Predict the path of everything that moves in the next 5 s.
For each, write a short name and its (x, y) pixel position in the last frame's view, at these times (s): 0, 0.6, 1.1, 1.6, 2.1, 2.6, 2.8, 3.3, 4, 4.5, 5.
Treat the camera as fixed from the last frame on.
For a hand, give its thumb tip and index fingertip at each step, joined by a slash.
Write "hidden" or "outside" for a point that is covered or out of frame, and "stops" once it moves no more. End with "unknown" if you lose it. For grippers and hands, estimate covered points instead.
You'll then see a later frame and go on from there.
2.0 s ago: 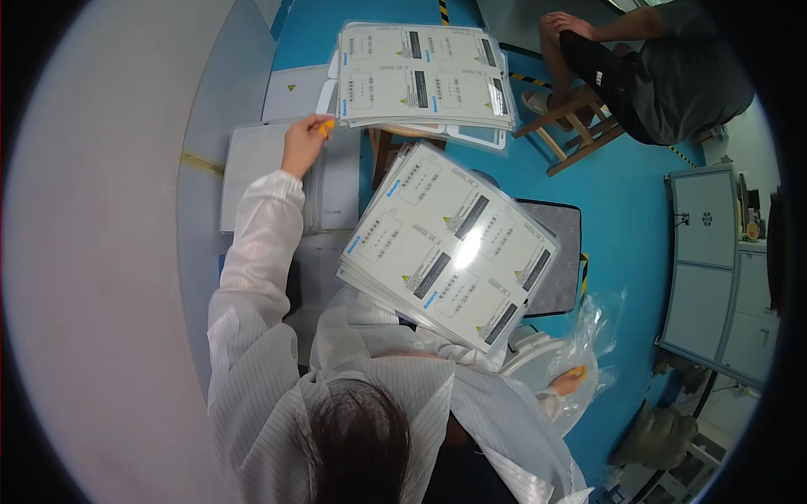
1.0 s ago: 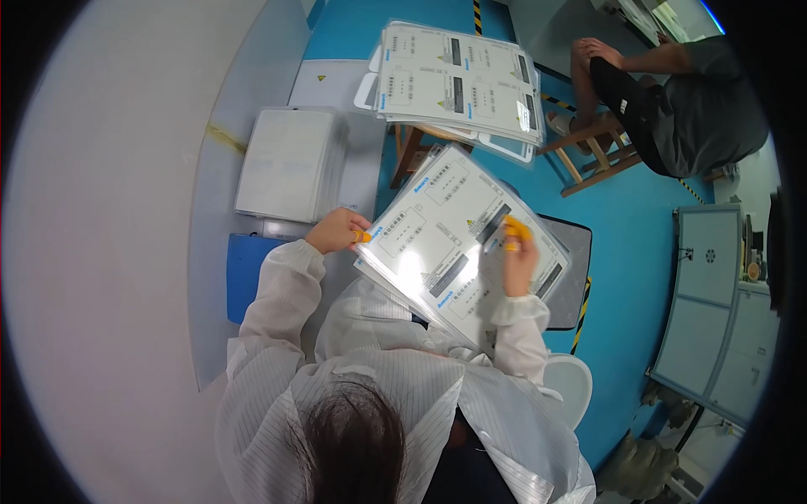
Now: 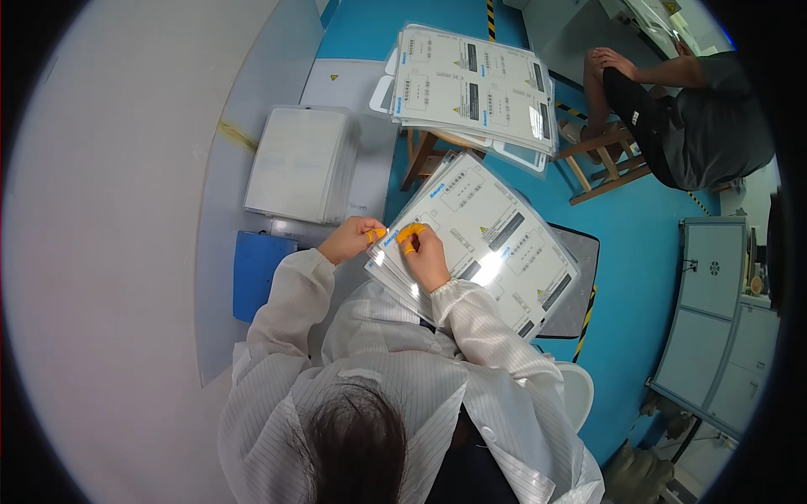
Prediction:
printed label sheet: (479, 247) (480, 247) (481, 249) (480, 246) (486, 243) (477, 86) stops
clear plastic film bunch: hidden hidden hidden (465, 249) (481, 236) (630, 300) (622, 336) (585, 336) (505, 286) stops
left hand: (384, 234)/(388, 238) (380, 242)/(385, 241) (380, 237)/(384, 236) (386, 245)/(397, 241) (417, 224)/(429, 209) (374, 98)/(378, 88) (389, 80)/(388, 73) (388, 83)/(383, 75) (376, 243)/(382, 234) (382, 243)/(391, 237) (382, 242)/(389, 238)
right hand: (396, 247)/(409, 237) (390, 258)/(402, 248) (401, 254)/(403, 247) (512, 234)/(509, 227) (513, 243)/(510, 246) (642, 378)/(638, 379) (653, 397)/(646, 395) (653, 340)/(652, 323) (424, 237)/(422, 238) (404, 252)/(413, 244) (403, 255)/(416, 243)

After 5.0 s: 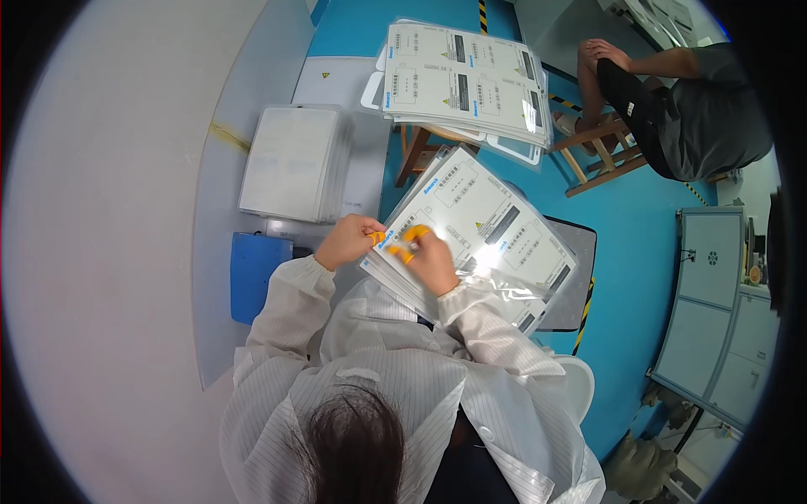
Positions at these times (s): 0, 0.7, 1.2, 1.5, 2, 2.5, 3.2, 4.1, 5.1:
printed label sheet: (477, 242) (476, 241) (476, 243) (476, 244) (478, 245) (479, 241) (477, 177) (472, 79) (467, 80)
printed label sheet: hidden hidden hidden hidden hidden hidden (465, 288) (465, 288) (468, 246)
clear plastic film bunch: (504, 285) (505, 291) (509, 291) (507, 294) (507, 295) (487, 276) (585, 281) (551, 315) (542, 274)
left hand: (378, 239)/(385, 235) (376, 243)/(384, 239) (379, 245)/(387, 242) (381, 243)/(388, 241) (378, 246)/(391, 236) (374, 247)/(389, 236) (363, 149)/(370, 138) (379, 77)/(375, 71) (380, 238)/(382, 229)
right hand: (399, 252)/(411, 239) (404, 250)/(415, 239) (418, 242)/(421, 238) (407, 254)/(410, 251) (406, 259)/(407, 254) (508, 228)/(501, 225) (639, 329)/(628, 341) (601, 307)/(583, 302) (491, 218)/(483, 215)

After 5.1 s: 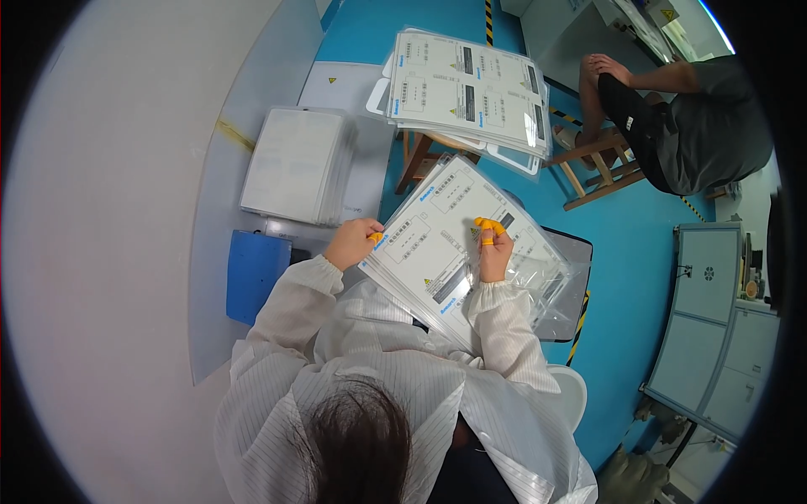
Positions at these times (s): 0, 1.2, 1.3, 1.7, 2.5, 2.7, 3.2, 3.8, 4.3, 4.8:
clear plastic film bunch: (536, 280) (549, 311) (555, 311) (539, 329) (538, 335) (504, 317) (507, 296) (501, 292) (495, 284) (501, 278)
left hand: (377, 240)/(380, 232) (380, 261)/(382, 245) (381, 259)/(383, 243) (382, 251)/(385, 251) (366, 256)/(367, 257) (370, 252)/(371, 246) (369, 237)/(375, 223) (375, 240)/(381, 233) stops
right hand: (487, 224)/(479, 220) (523, 245)/(519, 239) (531, 245)/(527, 239) (558, 248)/(561, 248) (581, 266)/(584, 263) (546, 255)/(538, 240) (422, 253)/(423, 244) (393, 254)/(402, 245) (386, 262)/(393, 256) (457, 229)/(452, 228)

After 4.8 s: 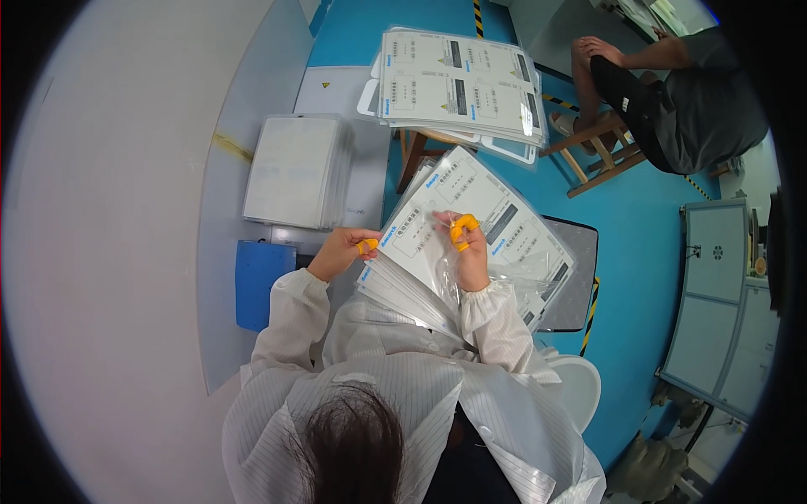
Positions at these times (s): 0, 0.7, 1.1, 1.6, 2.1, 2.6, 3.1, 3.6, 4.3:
printed label sheet: (477, 241) (476, 234) (456, 114) (459, 83) stops
printed label sheet: hidden hidden (478, 251) (478, 251) (478, 251) (470, 239) (469, 240) (471, 241) (476, 235)
clear plastic film bunch: (504, 271) (502, 267) (624, 298) (608, 318) (536, 275) (518, 270) stops
left hand: (375, 244)/(384, 236) (407, 222)/(416, 210) (349, 118)/(353, 109) (380, 81)/(377, 76) (385, 132)/(388, 124) (371, 236)/(379, 227) (374, 242)/(377, 238) (371, 249)/(382, 237) (406, 216)/(415, 202)
right hand: (456, 224)/(452, 223) (521, 230)/(502, 231) (655, 378)/(660, 366) (681, 399)/(687, 377) (461, 245)/(453, 240) (414, 245)/(417, 233) (405, 245)/(413, 235) (421, 247)/(419, 236) (522, 231)/(504, 234)

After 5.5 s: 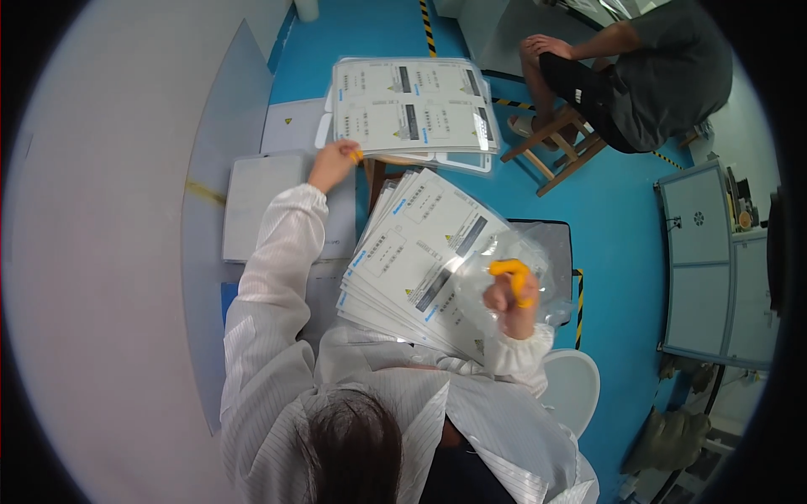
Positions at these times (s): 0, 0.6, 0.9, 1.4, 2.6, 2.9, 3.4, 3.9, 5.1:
printed label sheet: (448, 261) (438, 256) (437, 256) (439, 255) (445, 256) (442, 256) (444, 253) (413, 109) (411, 106)
clear plastic film bunch: (504, 277) (502, 278) (492, 277) (484, 277) (486, 279) (481, 275) (491, 273) (606, 299) (491, 279)
left hand: (358, 155)/(355, 149) (349, 263)/(349, 248) (346, 260)/(350, 250) (350, 264)/(353, 252) (354, 267)/(367, 250) (350, 266)/(361, 253) (390, 240)/(399, 227) (324, 133)/(329, 124) (351, 274)/(354, 265)
right hand: (526, 285)/(494, 269) (399, 258)/(392, 255) (386, 263)/(381, 261) (371, 273)/(376, 269) (380, 274)/(380, 268) (426, 247)/(421, 241) (462, 246)/(440, 252) (647, 357)/(651, 344) (397, 274)/(393, 269)

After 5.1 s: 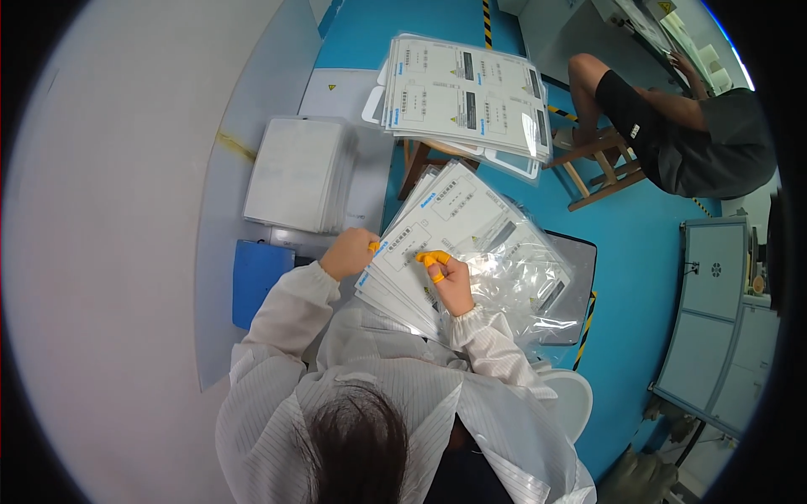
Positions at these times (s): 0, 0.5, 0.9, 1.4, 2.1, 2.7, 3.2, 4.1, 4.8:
printed label sheet: (472, 252) (475, 251) (474, 250) (474, 253) (475, 255) (467, 89) (468, 94) stops
clear plastic film bunch: (520, 287) (519, 282) (514, 282) (507, 282) (510, 278) (597, 349) (565, 336) (504, 283) (507, 284)
left hand: (377, 254)/(382, 245) (379, 248)/(387, 234) (377, 250)/(386, 238) (372, 254)/(387, 239) (410, 234)/(421, 219) (376, 92)/(379, 86) (388, 87)/(385, 81) (372, 250)/(373, 242) (361, 256)/(364, 246)
right hand: (426, 264)/(423, 257) (411, 248)/(424, 243) (412, 249)/(420, 246) (404, 263)/(403, 259) (504, 246)/(489, 254) (631, 408)/(634, 398) (592, 321)/(580, 307) (391, 268)/(395, 258) (395, 266)/(398, 258)

